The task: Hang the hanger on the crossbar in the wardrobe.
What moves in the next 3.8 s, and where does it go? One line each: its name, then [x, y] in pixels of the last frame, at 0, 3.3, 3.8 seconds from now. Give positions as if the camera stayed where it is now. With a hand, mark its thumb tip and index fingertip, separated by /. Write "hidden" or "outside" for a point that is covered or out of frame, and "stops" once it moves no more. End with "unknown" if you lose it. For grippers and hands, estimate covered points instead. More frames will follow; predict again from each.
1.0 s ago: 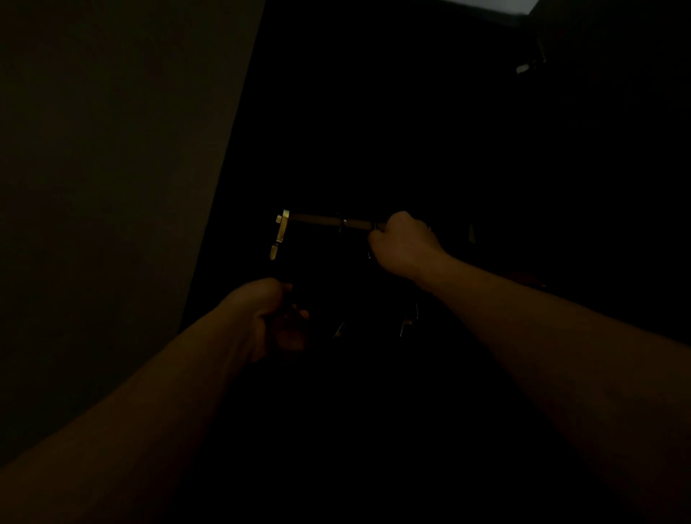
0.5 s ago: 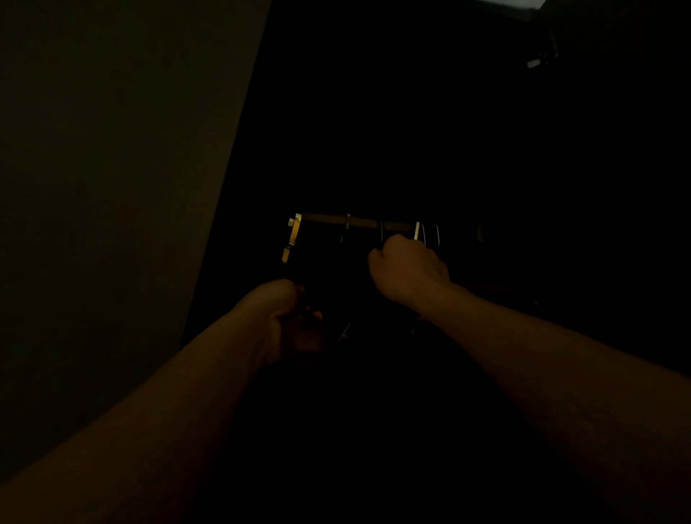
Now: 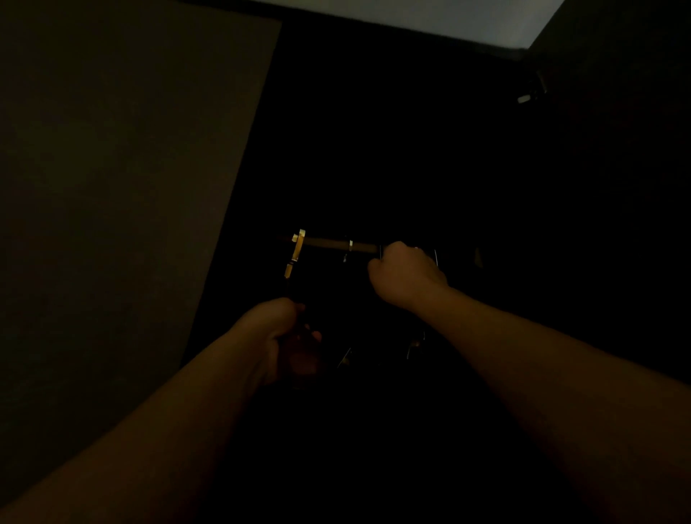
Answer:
left hand: [306, 309]/[323, 317] outside outside

